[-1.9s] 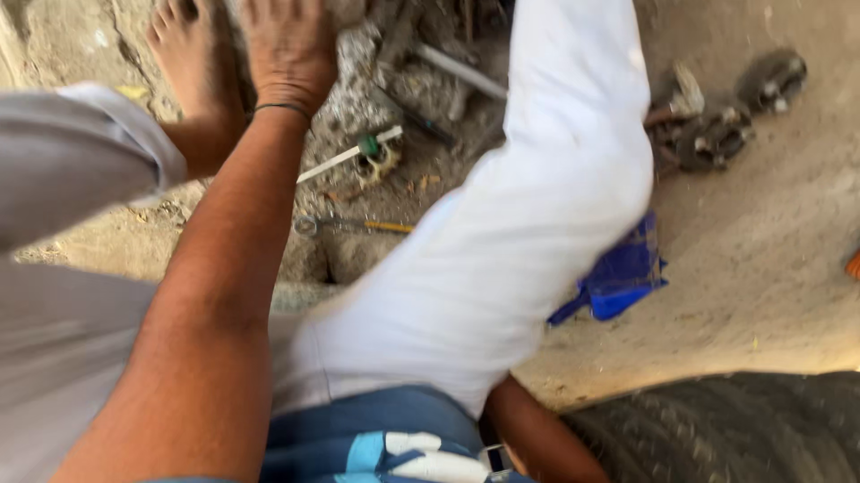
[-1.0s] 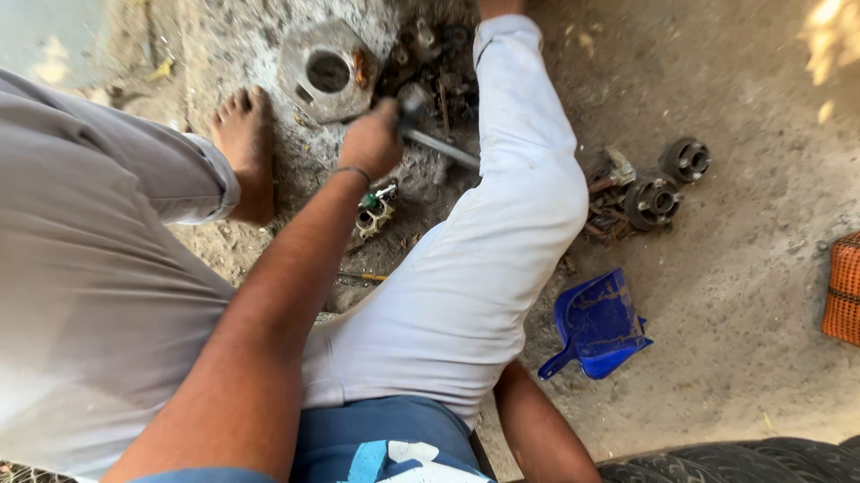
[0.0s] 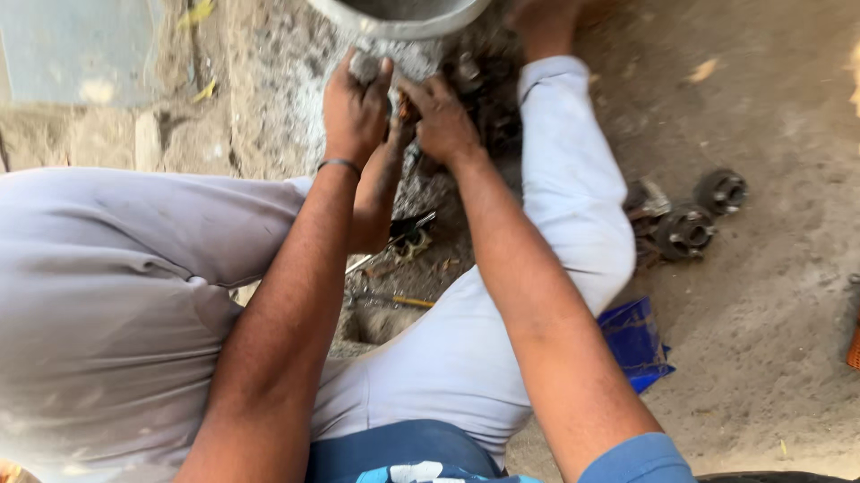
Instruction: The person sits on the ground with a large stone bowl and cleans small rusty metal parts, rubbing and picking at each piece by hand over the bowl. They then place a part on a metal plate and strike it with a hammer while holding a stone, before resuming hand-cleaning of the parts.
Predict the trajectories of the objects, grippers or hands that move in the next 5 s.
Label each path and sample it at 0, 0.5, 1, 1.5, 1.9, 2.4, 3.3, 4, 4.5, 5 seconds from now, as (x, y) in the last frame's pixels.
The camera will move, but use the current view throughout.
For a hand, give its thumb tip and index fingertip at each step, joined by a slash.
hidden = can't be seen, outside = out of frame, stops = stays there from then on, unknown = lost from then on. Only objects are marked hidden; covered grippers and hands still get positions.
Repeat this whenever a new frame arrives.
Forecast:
steel hammer with metal handle: (454, 168) (454, 168) (454, 168) (454, 168) (450, 161) (472, 99) (735, 95) (503, 115) (450, 158) (450, 109)
blue steel chisel: (363, 72) (362, 66) (364, 70) (378, 79) (381, 75) (389, 77) (415, 95) (379, 73) (381, 82) (375, 90)
left hand: (400, 30)/(378, 29) (399, 36)/(393, 53) (406, 43)/(405, 59) (427, 59)/(415, 68) (425, 65)/(403, 76) (426, 72)/(401, 87) (436, 96)/(422, 61) (414, 73)/(401, 77) (414, 75)/(404, 83) (411, 83)/(407, 89)
right hand: (412, 109)/(382, 52) (394, 104)/(393, 52) (407, 82)/(396, 69) (416, 88)/(415, 56) (468, 176)/(475, 160) (464, 125)/(476, 153) (829, 155)/(664, 112) (477, 143)/(485, 157) (443, 190)/(461, 173) unknown

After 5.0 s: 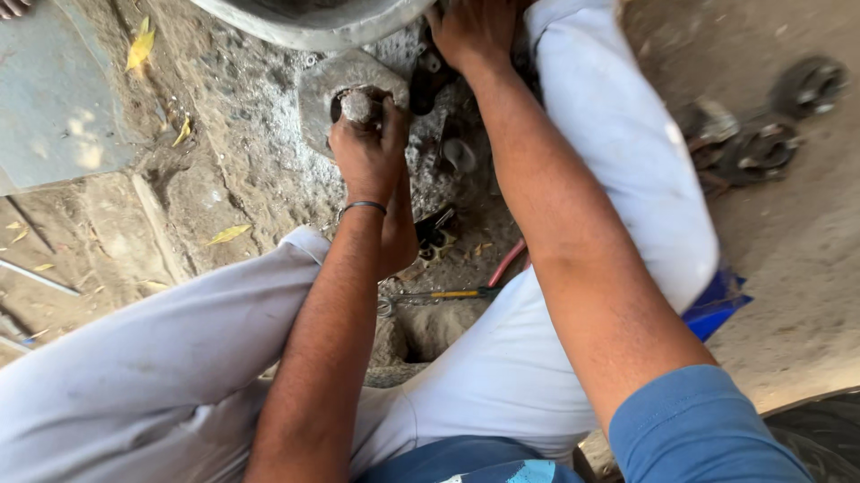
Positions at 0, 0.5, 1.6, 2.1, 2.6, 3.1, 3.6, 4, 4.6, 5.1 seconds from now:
steel hammer with metal handle: (456, 150) (456, 150) (424, 168) (425, 185) (438, 180) (546, 128) (577, 130) (562, 129) (521, 128) (598, 147)
blue steel chisel: (357, 110) (401, 129) (326, 117) (380, 77) (415, 93) (351, 23) (353, 66) (358, 72) (378, 70) (403, 78)
left hand: (395, 83)/(393, 87) (416, 114)/(407, 89) (355, 66)/(354, 64) (390, 73)/(378, 58) (418, 96)/(407, 73) (383, 41)/(373, 43) (397, 65)/(389, 65) (400, 68)/(394, 68) (412, 65)/(399, 66) (428, 74)/(402, 48)

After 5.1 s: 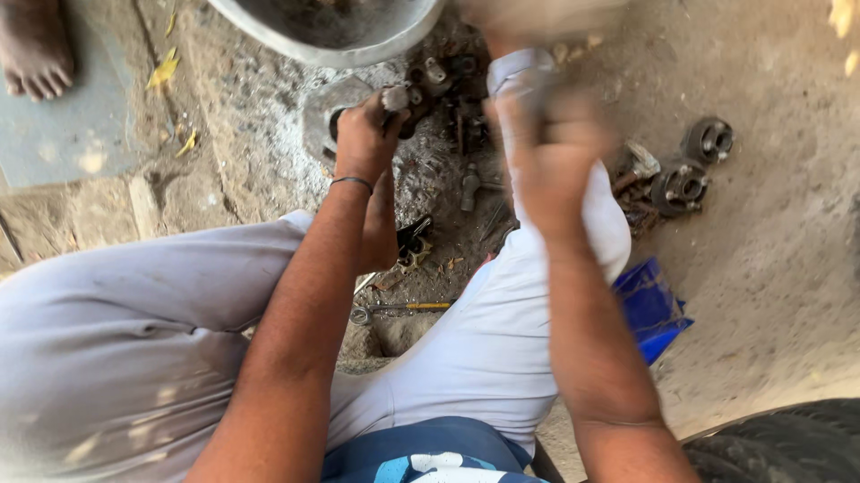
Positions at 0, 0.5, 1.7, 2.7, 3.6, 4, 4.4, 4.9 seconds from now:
steel hammer with metal handle: (535, 74) (458, 121) (502, 86) (462, 134) (435, 139) (432, 152) (436, 149) (521, 78)
blue steel chisel: (392, 103) (377, 110) (402, 110) (349, 103) (355, 109) (337, 106) (346, 107) (387, 107)
left hand: (413, 101)/(393, 80) (395, 97)/(389, 89) (412, 113)/(401, 83) (386, 91)/(388, 90) (402, 99)/(396, 100) (382, 89)/(378, 88) (386, 96)/(383, 95) (399, 109)/(391, 89)
right hand: (508, 99)/(524, 103) (449, 168)/(473, 174) (480, 141)/(492, 138) (440, 163)/(455, 165) (437, 154)/(451, 141) (433, 182)/(440, 177) (435, 183)/(447, 171) (498, 150)/(504, 139)

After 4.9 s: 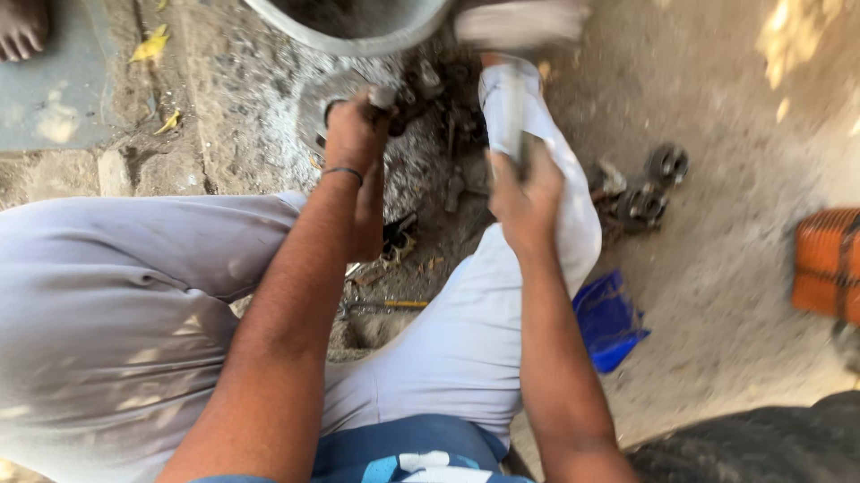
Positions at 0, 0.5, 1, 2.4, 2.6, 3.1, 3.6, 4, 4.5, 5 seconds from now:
steel hammer with metal handle: (515, 81) (431, 113) (730, 157) (520, 83) outside (473, 115) (469, 105) (497, 95) (495, 112) (546, 109)
blue steel chisel: (379, 102) (393, 118) (399, 109) (379, 99) (399, 102) (388, 103) (401, 103) (357, 96) (363, 90) (398, 90)
left hand: (390, 105)/(384, 85) (401, 118)/(397, 83) (405, 119)/(397, 86) (399, 103)/(385, 89) (408, 107)/(398, 73) (407, 104)/(393, 89) (408, 104)/(403, 84) (389, 88)/(382, 91) (388, 86)/(384, 89) (408, 98)/(391, 64)
right hand: (489, 147)/(495, 138) (418, 164)/(432, 166) (777, 153)/(703, 162) (485, 142)/(491, 125) (771, 136)/(748, 124) (455, 181)/(469, 191) (460, 166)/(472, 164) (460, 150)/(476, 162) (466, 142)/(480, 159) (763, 133)/(753, 139)

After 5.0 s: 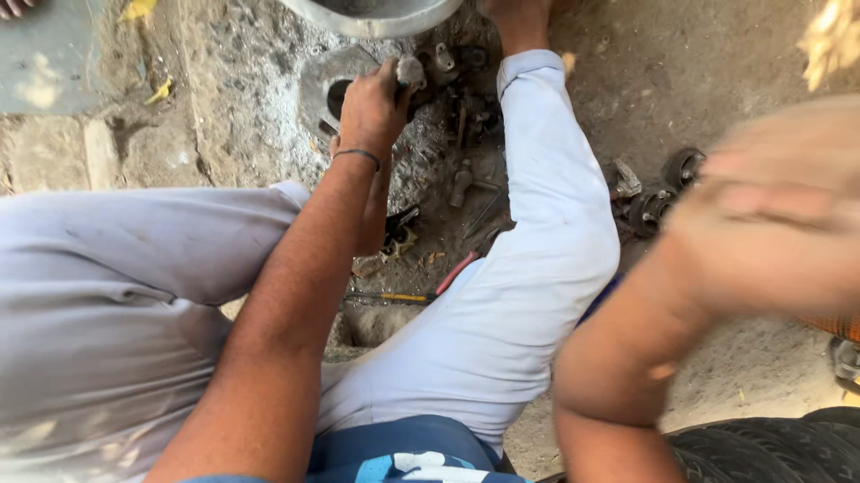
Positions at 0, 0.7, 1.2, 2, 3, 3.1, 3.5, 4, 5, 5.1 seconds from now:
steel hammer with metal handle: (569, 104) (687, 114) (422, 106) (430, 116) (403, 183) stops
blue steel chisel: (407, 75) (389, 75) (384, 85) (379, 58) (416, 173) (411, 184) (339, 213) (347, 203) stops
small rusty metal part: hidden hidden hidden hidden (378, 85) (378, 85) (378, 85) (384, 79) outside outside
left hand: (417, 81)/(401, 43) (411, 74)/(397, 51) (404, 77)/(399, 64) (411, 55)/(396, 43) (417, 154)/(411, 139) (417, 162)/(407, 147) (348, 169)/(326, 166) (394, 90)/(349, 52) outside outside
right hand: (811, 169)/(796, 171) (592, 124)/(578, 175) (435, 174)/(454, 174) (420, 148)/(434, 144) (386, 135)/(394, 125) (388, 140)/(397, 130) (378, 148)/(383, 133) (403, 118)/(413, 123) (425, 121)/(432, 120) (417, 117)/(420, 113)

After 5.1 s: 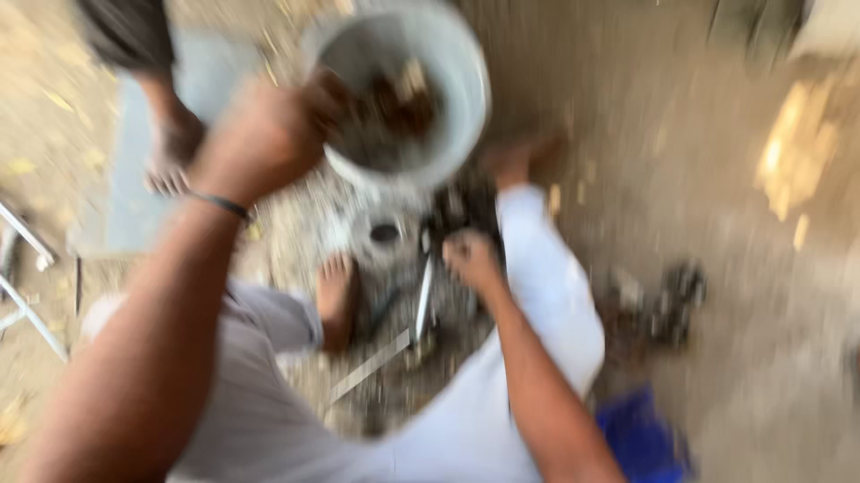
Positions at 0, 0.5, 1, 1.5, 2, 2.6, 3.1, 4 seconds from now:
small rusty metal part: (333, 102) (400, 101) (398, 108) (380, 138) (398, 179) (388, 202) (402, 200) (390, 179)
large grey bowl: (396, 97) (389, 98) (385, 211) (394, 219) (383, 221) stops
left hand: (325, 118)/(338, 90) (400, 125)/(408, 103) (406, 134)/(415, 108) (388, 122)/(404, 117) (403, 166)/(404, 166) (398, 200)/(386, 186) (396, 181)/(401, 179) (396, 182)/(391, 176)
right hand: (440, 245)/(443, 242) (427, 141)/(426, 151) (461, 255)/(460, 247) (471, 257)/(483, 253) (417, 206)/(417, 197) (390, 212)/(388, 216) (415, 201)/(408, 204) (410, 221)/(412, 202)

